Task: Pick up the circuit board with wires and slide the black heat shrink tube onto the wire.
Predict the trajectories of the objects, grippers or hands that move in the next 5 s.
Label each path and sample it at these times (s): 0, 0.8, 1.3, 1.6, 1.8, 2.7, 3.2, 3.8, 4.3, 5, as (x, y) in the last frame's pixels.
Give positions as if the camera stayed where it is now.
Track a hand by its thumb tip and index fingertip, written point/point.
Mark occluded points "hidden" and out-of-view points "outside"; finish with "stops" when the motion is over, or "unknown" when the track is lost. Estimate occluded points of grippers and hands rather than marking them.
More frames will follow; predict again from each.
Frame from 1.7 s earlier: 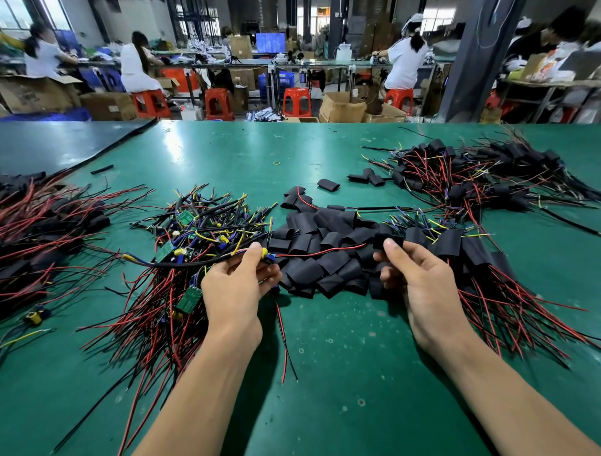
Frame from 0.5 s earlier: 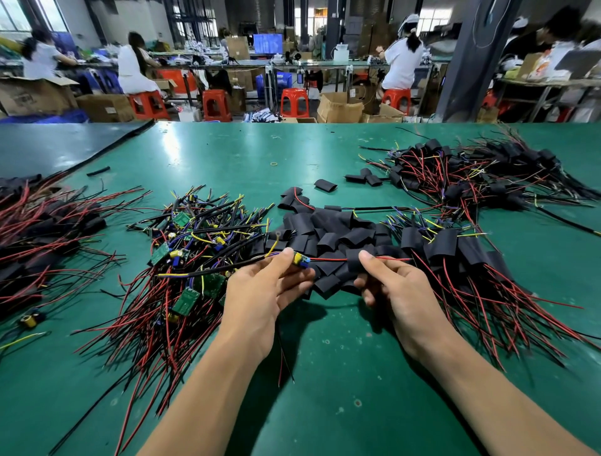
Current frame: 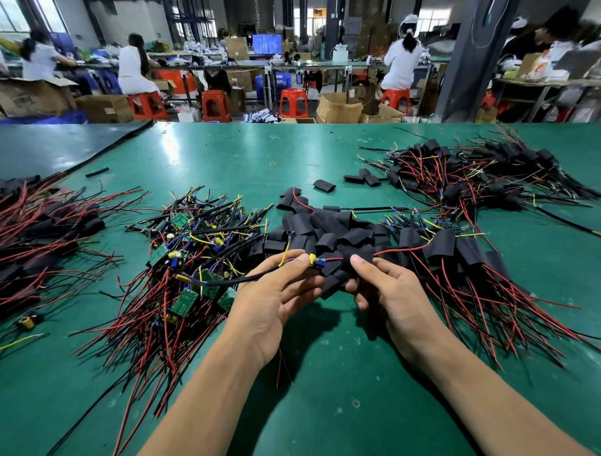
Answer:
small circuit board with wires: (316, 261) (277, 258) (279, 260) (286, 261) (308, 263) (331, 264) (332, 263) (338, 264) (336, 267) (333, 264)
black heat shrink tube: (359, 258) (385, 246) (394, 244) (378, 248) (360, 259) (354, 259) (353, 260) (344, 264) (339, 266) (336, 262)
left hand: (309, 262)/(307, 256) (270, 256)/(271, 248) (271, 257)/(272, 250) (276, 258)/(277, 252) (302, 264)/(300, 256) (323, 271)/(321, 265) (324, 272)/(320, 262) (331, 272)/(325, 267) (328, 273)/(329, 261) (321, 272)/(318, 265)
right hand: (351, 257)/(352, 271) (388, 240)/(380, 252) (395, 235)/(385, 246) (380, 242)/(375, 256) (358, 253)/(356, 267) (353, 259)/(338, 256) (348, 258)/(344, 265) (340, 265)/(333, 266) (335, 273)/(322, 263) (358, 250)/(330, 253)

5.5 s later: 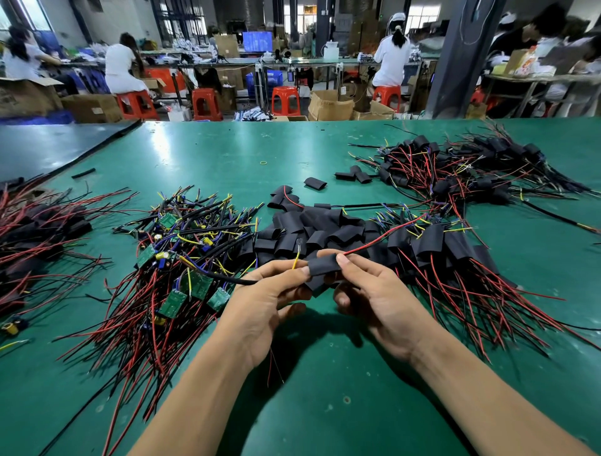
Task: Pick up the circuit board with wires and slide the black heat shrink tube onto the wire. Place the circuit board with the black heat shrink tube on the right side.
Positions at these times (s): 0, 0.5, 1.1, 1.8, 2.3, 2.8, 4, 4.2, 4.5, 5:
small circuit board with wires: (322, 265) (324, 275) (437, 242) (411, 236) stops
black heat shrink tube: (324, 265) (324, 275) (437, 242) (411, 236) stops
small circuit board with wires: hidden hidden hidden (256, 283) (261, 282) (298, 272) (278, 261) (279, 262) (282, 264) (262, 252)
black heat shrink tube: hidden hidden hidden hidden hidden hidden (322, 294) (319, 294) (327, 302) (359, 254)
left hand: (311, 275)/(308, 266) (311, 278)/(314, 269) (281, 264)/(285, 262) (249, 276)/(251, 279) (272, 281)/(257, 289) (305, 261)/(300, 282) (274, 256)/(277, 259) (280, 256)/(279, 261) (295, 264)/(289, 263) (269, 252)/(260, 248)
right hand: (336, 260)/(315, 257) (326, 267)/(316, 280) (451, 224)/(416, 239) (379, 240)/(364, 242) (352, 252)/(343, 258) (312, 298)/(314, 250) (321, 301)/(313, 276) (316, 303)/(311, 279) (310, 313)/(319, 299) (352, 258)/(370, 248)

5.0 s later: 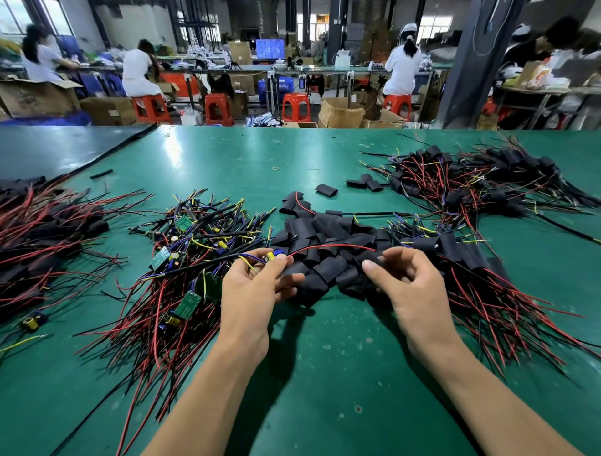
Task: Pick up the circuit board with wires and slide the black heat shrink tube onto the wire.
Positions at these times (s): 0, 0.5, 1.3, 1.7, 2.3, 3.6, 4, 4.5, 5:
small circuit board with wires: (276, 257) (274, 254) (277, 259) (276, 257) (303, 264) (332, 265) (331, 268) stops
black heat shrink tube: (372, 261) (382, 255) (391, 252) (392, 251) (371, 263) (354, 261) stops
left hand: (282, 257)/(274, 253) (282, 255)/(273, 250) (281, 258)/(279, 256) (281, 257)/(279, 255) (306, 261)/(305, 261) (327, 262)/(323, 264) (330, 264)/(334, 272) (329, 261)/(333, 275) (332, 263)/(334, 279)
right hand: (364, 265)/(383, 256) (374, 257)/(396, 250) (383, 251)/(404, 245) (384, 250)/(404, 243) (368, 261)/(380, 240) (355, 264)/(361, 246) (355, 268)/(351, 253) (350, 270)/(351, 257) (355, 263)/(357, 264)

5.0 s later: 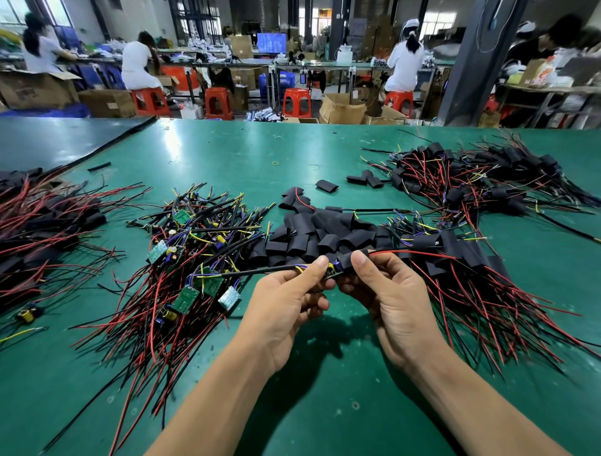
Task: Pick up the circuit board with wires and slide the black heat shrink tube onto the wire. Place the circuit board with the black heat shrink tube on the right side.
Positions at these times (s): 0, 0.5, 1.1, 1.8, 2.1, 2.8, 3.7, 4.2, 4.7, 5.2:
small circuit board with wires: (333, 266) (335, 268) (338, 263) (337, 265) (334, 267) (330, 268) (454, 236) (422, 245) stops
black heat shrink tube: (351, 260) (352, 263) (351, 258) (340, 264) (336, 266) (332, 267) (454, 236) (422, 245) stops
left hand: (331, 260)/(333, 276) (330, 260)/(331, 279) (331, 265)/(336, 268) (331, 269)/(339, 265) (325, 268)/(329, 266) (320, 268)/(327, 263) (293, 268)/(298, 259) (256, 261)/(227, 233) (259, 264)/(227, 236) (266, 257)/(239, 227)
right hand: (355, 260)/(356, 261) (346, 266)/(349, 259) (361, 249)/(341, 238) (351, 260)/(332, 242) (344, 262)/(324, 246) (344, 263)/(328, 257) (461, 234)/(427, 247) (375, 251)/(354, 280) (347, 268)/(340, 292) (347, 267)/(337, 292)

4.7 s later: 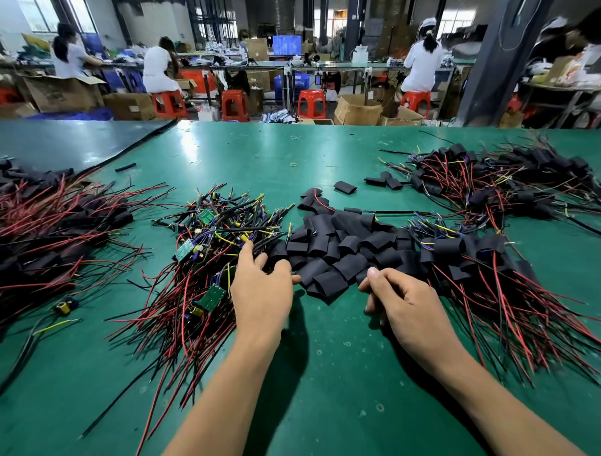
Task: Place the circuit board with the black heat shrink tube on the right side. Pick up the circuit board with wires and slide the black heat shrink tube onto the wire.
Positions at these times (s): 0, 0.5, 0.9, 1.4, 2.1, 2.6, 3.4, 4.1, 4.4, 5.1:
small circuit board with wires: (245, 238) (245, 238) (337, 268) (353, 277) (372, 258) (356, 266) (285, 240) (296, 265) (282, 257) (280, 251)
long black heat shrink tube: hidden hidden hidden hidden hidden hidden (338, 297) (395, 273) (412, 264) (401, 264)
left hand: (281, 263)/(249, 235) (288, 257)/(262, 227) (379, 277)/(378, 251) (358, 265)/(360, 254) (347, 280)/(344, 272) (352, 269)/(349, 256) (263, 231)/(272, 233) (283, 242)/(282, 254) (273, 238)/(267, 247) (278, 233)/(269, 243)
right hand: (369, 269)/(362, 293) (369, 269)/(360, 293) (348, 292)/(353, 278) (370, 268)/(359, 262) (418, 240)/(401, 234) (371, 266)/(364, 250) (335, 320)/(332, 287) (366, 273)/(380, 265) (384, 261)/(392, 262) (417, 235)/(383, 275)

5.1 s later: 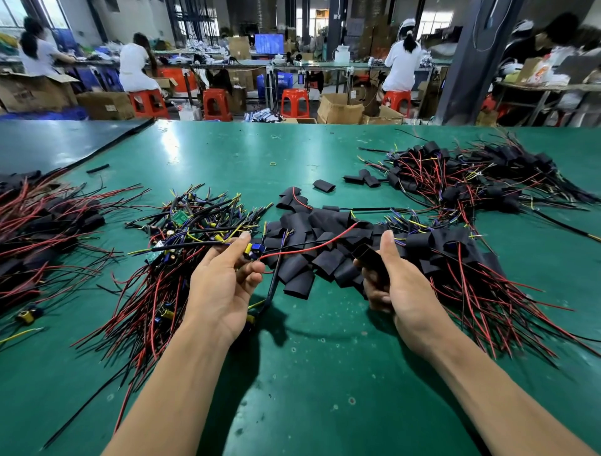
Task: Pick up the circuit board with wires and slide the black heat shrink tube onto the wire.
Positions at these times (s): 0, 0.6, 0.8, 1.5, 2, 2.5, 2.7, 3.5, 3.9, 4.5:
small circuit board with wires: (253, 250) (253, 251) (254, 250) (260, 255) (272, 259) (311, 261) (332, 264) stops
long black heat shrink tube: (372, 260) (372, 257) (374, 255) (380, 253) (372, 268) (377, 259) (368, 264) (360, 259) (358, 258) (348, 256)
left hand: (251, 232)/(242, 242) (250, 232)/(241, 241) (251, 232)/(242, 241) (256, 237)/(249, 244) (268, 241)/(263, 251) (309, 255)/(303, 253) (324, 264)/(326, 258) (320, 263)/(320, 264) (327, 263)/(328, 265) (323, 269)/(327, 264)
right hand: (386, 230)/(356, 271) (390, 231)/(352, 268) (389, 232)/(358, 266) (399, 224)/(361, 266) (353, 255)/(352, 259) (359, 255)/(362, 245) (344, 261)/(344, 253) (351, 250)/(336, 254) (353, 248)/(339, 269) (367, 240)/(341, 242)

